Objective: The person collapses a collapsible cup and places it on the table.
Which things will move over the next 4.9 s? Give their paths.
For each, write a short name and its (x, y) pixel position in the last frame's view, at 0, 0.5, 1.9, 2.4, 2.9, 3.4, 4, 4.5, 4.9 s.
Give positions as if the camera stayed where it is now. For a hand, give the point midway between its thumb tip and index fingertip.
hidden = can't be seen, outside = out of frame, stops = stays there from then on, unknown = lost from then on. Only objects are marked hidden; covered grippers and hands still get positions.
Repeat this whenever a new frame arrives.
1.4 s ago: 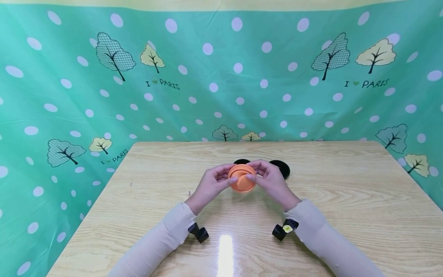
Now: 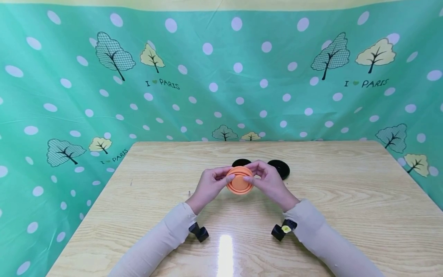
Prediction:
orange collapsible cup: (239, 180) (240, 180) (239, 179) (240, 179) (239, 176) (236, 177) (234, 173) stops
right hand: (241, 174) (241, 174) (241, 177) (242, 176) (241, 177) (238, 183) (239, 171) (235, 172) (234, 174)

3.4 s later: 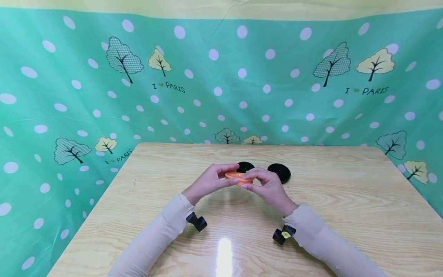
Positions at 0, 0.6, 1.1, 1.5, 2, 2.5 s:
orange collapsible cup: (239, 178) (237, 175) (236, 175) (235, 175) (233, 175) (230, 173)
right hand: (241, 184) (241, 173) (238, 174) (236, 175) (235, 176) (240, 174)

